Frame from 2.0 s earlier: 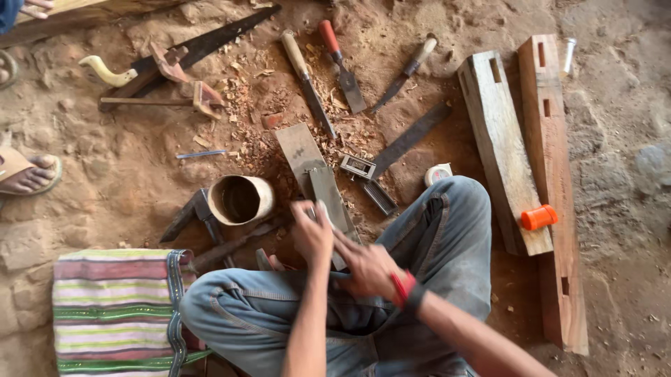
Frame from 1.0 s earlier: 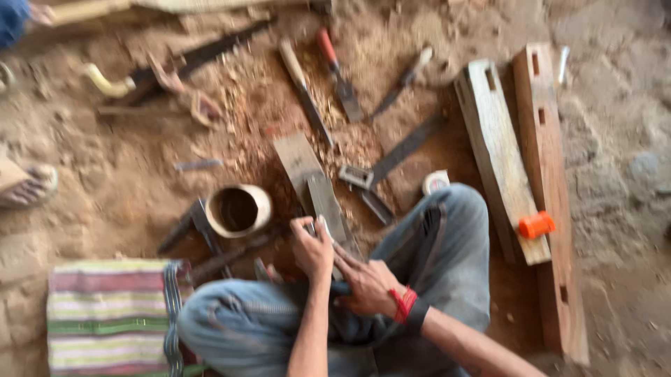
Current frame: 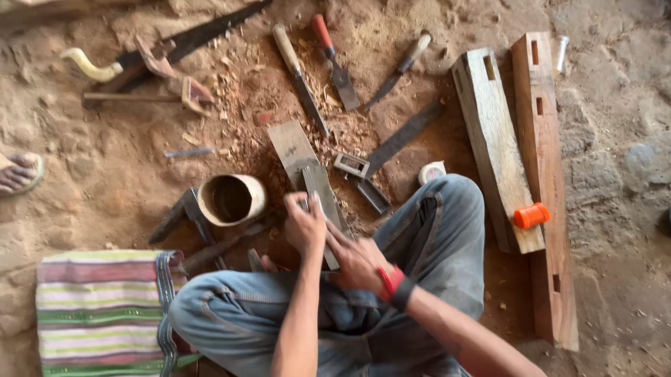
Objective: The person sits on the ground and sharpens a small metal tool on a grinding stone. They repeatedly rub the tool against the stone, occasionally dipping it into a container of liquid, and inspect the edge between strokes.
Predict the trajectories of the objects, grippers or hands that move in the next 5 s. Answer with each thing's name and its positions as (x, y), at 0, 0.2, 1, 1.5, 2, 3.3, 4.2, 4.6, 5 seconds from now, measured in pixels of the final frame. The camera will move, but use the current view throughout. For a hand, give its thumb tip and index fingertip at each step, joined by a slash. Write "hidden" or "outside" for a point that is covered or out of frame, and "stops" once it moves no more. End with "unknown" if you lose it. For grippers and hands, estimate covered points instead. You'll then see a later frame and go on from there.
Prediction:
small flat metal blade: (315, 204) (308, 176) (308, 189) (309, 189) (310, 190) (319, 226) (319, 225) (314, 201) (308, 182)
left hand: (314, 191)/(302, 194) (309, 171)/(298, 173) (312, 181)/(302, 185) (308, 186)/(296, 184) (313, 186)/(299, 182) (320, 212)/(306, 210) (320, 208)/(305, 207) (316, 198)/(301, 193) (312, 181)/(298, 179)
right hand: (336, 272)/(324, 222) (329, 251)/(319, 201) (327, 267)/(321, 216) (329, 264)/(317, 216) (331, 263)/(323, 216) (331, 288)/(331, 241) (336, 288)/(331, 239) (338, 272)/(329, 223) (334, 251)/(326, 210)

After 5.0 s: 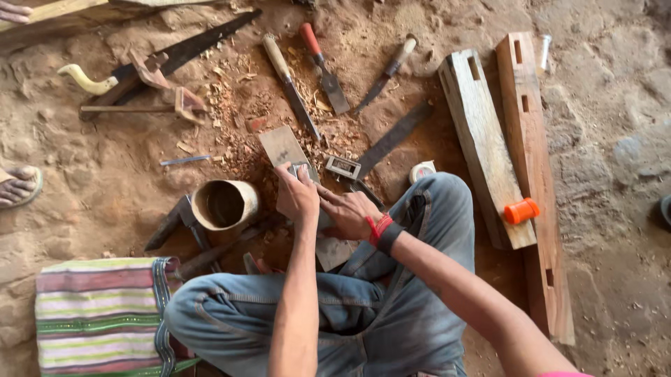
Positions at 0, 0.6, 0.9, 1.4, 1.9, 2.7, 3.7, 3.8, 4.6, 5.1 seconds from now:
small flat metal blade: (300, 173) (304, 191) (298, 174) (296, 202) (305, 221) (299, 189) (301, 193) (309, 220) (301, 178) (300, 177)
left hand: (303, 171)/(290, 170) (307, 187)/(291, 184) (301, 168)/(286, 168) (289, 191)/(282, 186) (302, 201)/(287, 201) (301, 187)/(286, 186) (304, 190)/(290, 185) (311, 205)/(297, 198) (304, 178)/(293, 174) (301, 174)/(287, 169)
right hand: (327, 240)/(318, 199) (337, 247)/(321, 213) (332, 229)/(314, 195) (321, 256)/(316, 207) (328, 283)/(315, 232) (324, 266)/(312, 215) (324, 275)/(313, 223) (324, 296)/(318, 241) (321, 263)/(313, 210) (322, 254)/(308, 206)

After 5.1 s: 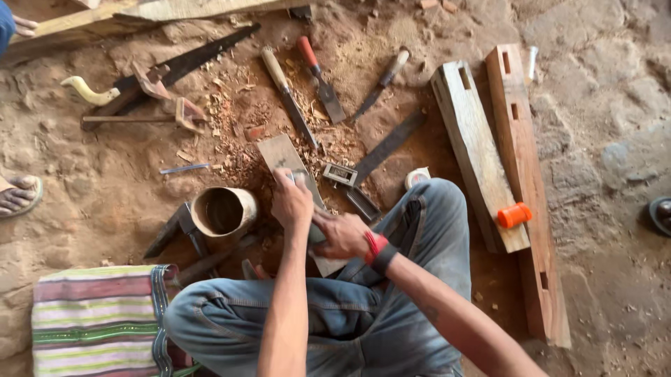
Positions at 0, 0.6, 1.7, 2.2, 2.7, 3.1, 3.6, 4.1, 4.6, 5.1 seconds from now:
small flat metal blade: (298, 181) (306, 211) stops
left hand: (299, 178)/(286, 174) (306, 202)/(294, 197) (307, 202)/(295, 197) (309, 202)/(296, 197) (311, 198)/(298, 194) (310, 195)/(298, 192) (309, 195)/(296, 192) (310, 200)/(297, 198) (307, 199)/(295, 195) (308, 200)/(294, 193)
right hand: (320, 257)/(306, 209) (330, 286)/(320, 238) (331, 287)/(320, 239) (329, 287)/(319, 238) (331, 282)/(319, 236) (333, 282)/(321, 235) (332, 282)/(319, 234) (333, 286)/(322, 237) (329, 285)/(319, 235) (330, 282)/(318, 228)

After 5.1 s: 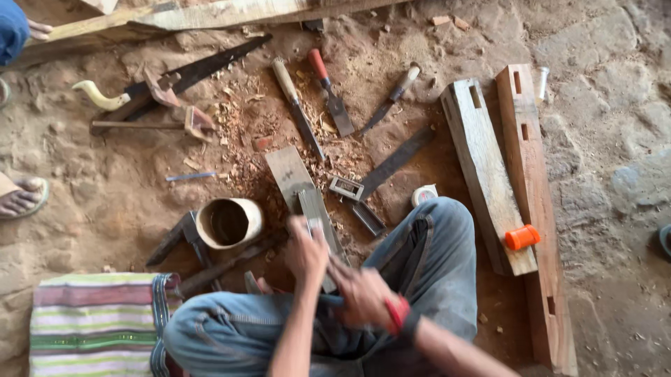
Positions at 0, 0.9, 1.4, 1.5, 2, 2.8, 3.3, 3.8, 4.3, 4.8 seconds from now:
small flat metal blade: (313, 228) (306, 194) (304, 191) (313, 221) (315, 226) (306, 188) (305, 188) (301, 186) (300, 181) (296, 175)
left hand: (316, 220)/(302, 214) (307, 192)/(296, 188) (307, 192)/(296, 189) (316, 216)/(305, 213) (316, 221)/(304, 215) (305, 186)/(295, 182) (306, 188)/(295, 186) (304, 183)/(290, 180) (303, 178)/(291, 175) (300, 172)/(290, 169)
right hand: (336, 308)/(326, 252) (328, 275)/(320, 230) (329, 274)/(317, 227) (337, 304)/(326, 252) (335, 307)/(326, 255) (325, 264)/(317, 226) (330, 264)/(318, 228) (329, 262)/(316, 224) (325, 251)/(315, 217) (323, 242)/(315, 211)

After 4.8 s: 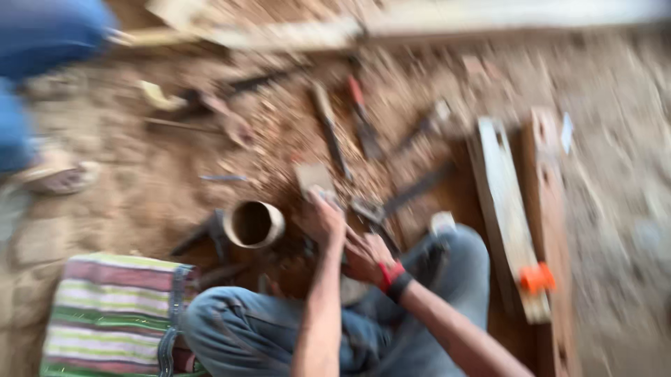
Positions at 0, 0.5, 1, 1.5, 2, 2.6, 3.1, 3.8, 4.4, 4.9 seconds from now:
small flat metal blade: (323, 198) (319, 197) (322, 200) (316, 203) (315, 220) (314, 222) (315, 227) (314, 219) (313, 197) (314, 201)
left hand: (327, 196)/(318, 191) (318, 182)/(313, 186) (326, 187)/(315, 189) (320, 190)/(313, 192) (324, 214)/(310, 211) (324, 217)/(310, 215) (322, 218)/(309, 217) (321, 211)/(308, 211) (319, 192)/(307, 191) (321, 199)/(308, 197)
right hand: (339, 266)/(336, 235) (331, 262)/(330, 218) (333, 269)/(334, 224) (330, 272)/(329, 226) (325, 292)/(325, 245) (323, 309)/(324, 253) (323, 310)/(325, 252) (321, 299)/(321, 243) (321, 275)/(320, 228) (320, 282)/(318, 232)

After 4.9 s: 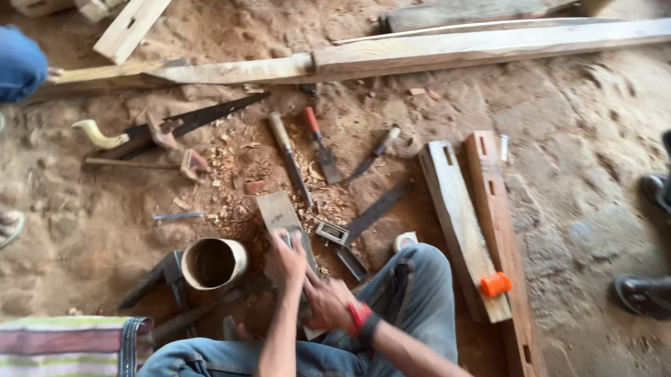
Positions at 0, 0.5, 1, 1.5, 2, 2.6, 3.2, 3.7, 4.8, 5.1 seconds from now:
small flat metal blade: (291, 240) (290, 238) (291, 238) (290, 239) (291, 235) (285, 228) (291, 246) (289, 242) (295, 278) (283, 231)
left hand: (298, 236)/(285, 236) (295, 234)/(283, 233) (294, 235)/(282, 232) (295, 233)/(281, 233) (294, 231)/(282, 231) (293, 225)/(278, 224) (296, 243)/(282, 241) (294, 239)/(281, 238) (299, 265)/(285, 264) (288, 227)/(276, 228)
right hand: (306, 323)/(299, 271) (306, 316)/(299, 269) (305, 323)/(301, 271) (303, 321)/(297, 270) (303, 317)/(299, 268) (300, 305)/(296, 259) (305, 335)/(302, 280) (313, 329)/(300, 279) (310, 366)/(305, 305) (304, 311)/(295, 265)

